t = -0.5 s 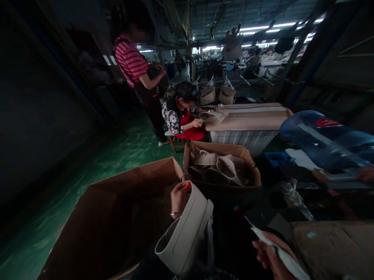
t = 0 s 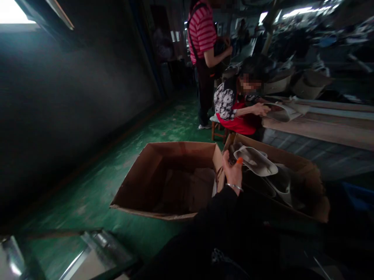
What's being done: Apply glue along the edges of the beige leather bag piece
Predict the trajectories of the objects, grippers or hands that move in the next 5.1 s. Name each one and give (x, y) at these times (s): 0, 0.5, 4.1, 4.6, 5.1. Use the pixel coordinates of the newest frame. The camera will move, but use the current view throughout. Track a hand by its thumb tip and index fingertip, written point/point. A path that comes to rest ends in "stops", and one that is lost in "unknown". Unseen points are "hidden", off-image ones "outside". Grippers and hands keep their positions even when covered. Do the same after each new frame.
white wrapped glue applicator: hidden (265, 210) outside outside (316, 278)
beige leather bag piece: (256, 161) (243, 147) stops
beige leather bag piece: hidden hidden outside (271, 273) (266, 278)
left hand: (242, 160)/(229, 152) (185, 201)/(188, 200) unknown

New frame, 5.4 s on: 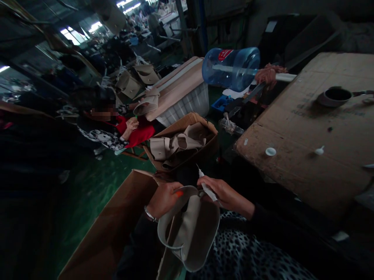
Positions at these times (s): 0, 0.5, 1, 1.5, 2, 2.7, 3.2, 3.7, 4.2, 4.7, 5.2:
white wrapped glue applicator: (208, 189) (204, 188) (206, 184) (206, 185) (206, 181) (282, 178) (316, 170) (303, 165) (307, 162) (317, 160) (316, 158)
beige leather bag piece: (189, 227) (188, 227) (185, 231) (185, 230) (194, 236) (184, 196) (239, 199) (252, 196) (255, 197) (257, 200) (261, 205)
left hand: (183, 192)/(187, 194) (183, 193)/(186, 197) (183, 212)/(191, 187) (198, 195)/(201, 185) (196, 192)/(198, 194) (184, 163)/(179, 162) (251, 170)/(248, 171) (263, 170)/(263, 172) (267, 164)/(264, 165) (271, 170)/(268, 170) (276, 175)/(273, 176)
right hand: (204, 199)/(199, 190) (201, 195)/(196, 190) (197, 191)/(198, 184) (199, 189)/(198, 185) (198, 186)/(199, 178) (265, 174)/(260, 166) (297, 165)/(297, 160) (288, 164)/(287, 156) (293, 159)/(290, 156) (303, 156)/(296, 161) (301, 156)/(298, 165)

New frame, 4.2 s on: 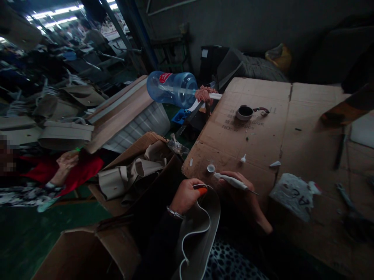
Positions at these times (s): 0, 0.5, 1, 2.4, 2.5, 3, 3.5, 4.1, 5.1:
white wrapped glue applicator: (233, 181) (238, 178) (237, 177) (235, 182) (238, 183) (234, 184) (227, 180) (234, 198) (226, 200)
beige leather bag piece: (199, 234) (200, 238) (202, 244) (195, 241) (194, 242) (196, 246) (197, 250) (185, 256) (171, 267)
left hand: (207, 190)/(206, 190) (210, 195)/(210, 195) (214, 201)/(213, 201) (201, 195)/(200, 193) (201, 195)/(200, 193) (203, 198)/(202, 196) (204, 201)/(204, 200) (189, 207)/(188, 206) (168, 208)/(168, 206)
right hand: (223, 181)/(222, 176) (228, 178)/(227, 181) (226, 179)/(228, 185) (223, 182)/(222, 177) (225, 183)/(224, 177) (224, 186)/(222, 188) (219, 183)/(218, 186) (221, 195)/(219, 187) (213, 197)/(214, 190)

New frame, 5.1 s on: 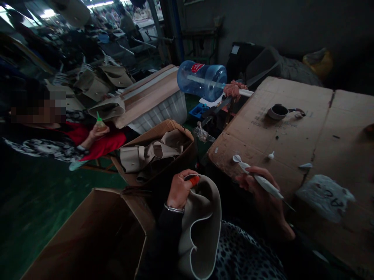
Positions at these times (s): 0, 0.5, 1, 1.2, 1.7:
white wrapped glue applicator: (261, 180) (233, 182) (186, 188) (171, 184) (164, 193)
beige leather bag piece: (201, 226) (149, 220) (143, 199) (142, 206) (142, 211)
left hand: (199, 180)/(198, 178) (109, 210)/(102, 209) (114, 222)/(108, 223) (114, 225)/(108, 226) (113, 231)/(109, 232)
right hand: (248, 176)/(248, 171) (220, 179)/(219, 174) (180, 189)/(176, 183) (165, 188)/(162, 180) (159, 196)/(156, 190)

